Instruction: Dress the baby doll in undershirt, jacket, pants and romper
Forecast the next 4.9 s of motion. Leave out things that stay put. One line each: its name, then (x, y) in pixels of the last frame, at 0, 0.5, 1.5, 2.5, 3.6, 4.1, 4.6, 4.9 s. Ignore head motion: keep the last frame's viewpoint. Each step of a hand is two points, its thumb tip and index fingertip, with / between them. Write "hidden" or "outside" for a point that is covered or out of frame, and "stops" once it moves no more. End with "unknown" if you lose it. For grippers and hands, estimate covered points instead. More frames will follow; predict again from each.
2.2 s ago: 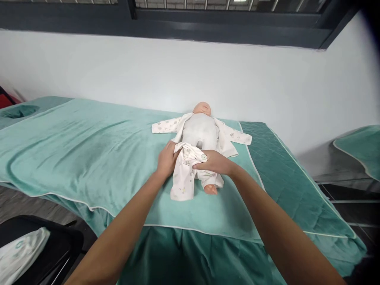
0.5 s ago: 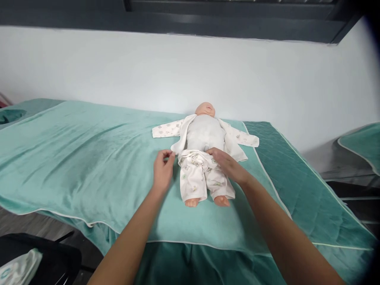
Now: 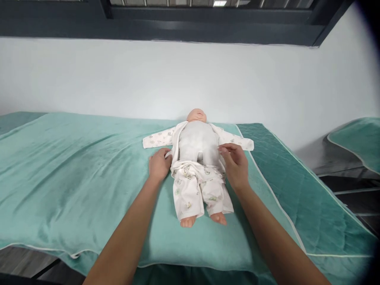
white patterned baby pants: (199, 184) (199, 184) (199, 184) (201, 193) (200, 174) (202, 178) stops
white patterned baby jacket: (223, 139) (225, 145) (230, 148) (215, 131) stops
left hand: (170, 156)/(171, 152) (155, 161)/(158, 153) (169, 164)/(175, 164) (183, 173)/(182, 170) (177, 142)/(173, 144) (182, 152)/(180, 150) (181, 153)/(183, 150) (185, 152)/(187, 147)
right hand: (225, 151)/(223, 148) (228, 157)/(230, 155) (244, 161)/(245, 156) (214, 178)/(216, 176) (215, 137)/(222, 146) (216, 147)/(219, 152) (216, 153)/(217, 150) (216, 153)/(215, 149)

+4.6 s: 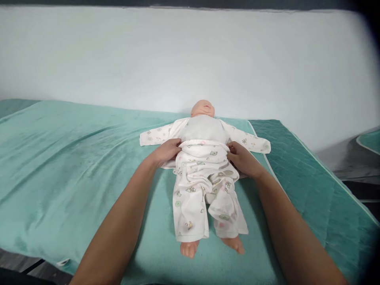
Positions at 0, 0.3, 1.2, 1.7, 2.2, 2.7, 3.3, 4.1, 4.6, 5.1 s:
left hand: (183, 154)/(185, 151) (187, 153)/(190, 146) (189, 150)/(193, 140) (181, 145)/(185, 142) (194, 146)/(189, 144) (187, 122)/(183, 126) (182, 141)/(184, 138) (182, 144)/(186, 143) (186, 143)/(190, 136) (188, 148)/(191, 142)
right hand: (225, 155)/(225, 152) (224, 156)/(224, 151) (224, 154)/(229, 152) (223, 150)/(228, 147) (218, 151)/(223, 147) (215, 125)/(221, 129) (223, 142)/(222, 139) (219, 146)/(217, 142) (218, 140)/(216, 136) (215, 143)/(211, 138)

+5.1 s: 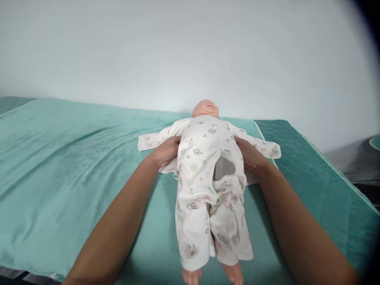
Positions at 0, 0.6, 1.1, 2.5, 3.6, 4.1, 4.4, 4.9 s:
white patterned baby pants: (210, 184) (210, 184) (209, 184) (207, 180) (218, 212) (207, 194) (207, 194) (210, 194)
left hand: (191, 153)/(194, 146) (192, 141)/(194, 141) (194, 141)/(198, 140) (187, 143)/(189, 138) outside (170, 193)/(173, 180) (189, 177)/(196, 168) (195, 180)/(195, 177)
right hand: (220, 147)/(216, 141) (221, 144)/(217, 142) (218, 148)/(214, 144) (229, 136)/(224, 137) outside (250, 206)/(242, 192) (233, 184)/(223, 173) (223, 187)/(217, 173)

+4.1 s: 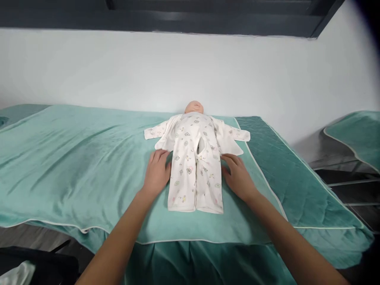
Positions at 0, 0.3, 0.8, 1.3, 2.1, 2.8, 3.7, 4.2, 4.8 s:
white patterned baby jacket: (225, 137) (225, 137) (225, 137) (225, 137) (225, 143) (212, 151) (192, 151) stops
left hand: (170, 162)/(172, 154) (184, 153)/(188, 147) (188, 154)/(188, 153) (176, 163)/(175, 168) (157, 137)/(156, 142) (188, 120)/(191, 118) (195, 114)/(195, 113) (196, 114)/(192, 110) (189, 116)/(189, 116)
right hand: (223, 166)/(219, 159) (214, 156)/(208, 151) (207, 157)/(203, 150) (216, 165)/(210, 167) (230, 141)/(233, 144) (202, 115)/(206, 119) (198, 111)/(196, 113) (193, 117)/(194, 115) (194, 117)/(194, 114)

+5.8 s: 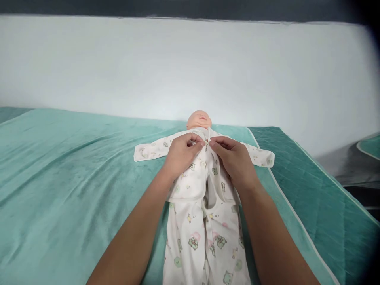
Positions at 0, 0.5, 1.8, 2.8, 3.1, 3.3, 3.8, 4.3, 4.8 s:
white patterned baby jacket: (201, 169) (201, 170) (200, 167) (199, 168) (199, 168) (199, 168) (200, 167) (207, 160) (210, 164)
left hand: (205, 142)/(204, 145) (206, 143)/(203, 146) (200, 134)/(203, 137) (199, 132)/(201, 132) (199, 132)/(201, 132) (201, 132)/(202, 133) (197, 131)/(202, 129) (206, 165)/(202, 167) (215, 160)/(209, 163)
right hand: (212, 142)/(208, 142) (207, 150)/(208, 146) (210, 136)/(208, 132) (208, 134)/(204, 134) (208, 134)/(206, 137) (209, 133)/(207, 136) (211, 134)/(208, 133) (210, 169)/(226, 174) (216, 159)/(222, 170)

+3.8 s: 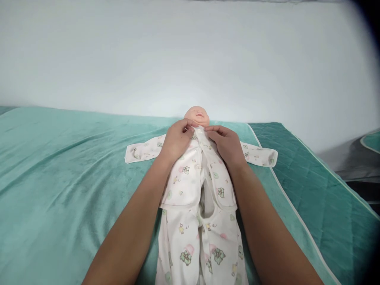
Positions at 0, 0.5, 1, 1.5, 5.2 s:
white patterned baby jacket: (197, 169) (203, 163) (205, 168) (205, 169) (200, 179)
left hand: (193, 130)/(199, 128) (202, 169)/(198, 171) (212, 165)/(206, 168) (209, 166)/(204, 166) unknown
right hand: (209, 133)/(205, 131) (207, 173)/(225, 180) (213, 163)/(220, 175) (209, 157)/(212, 176) outside

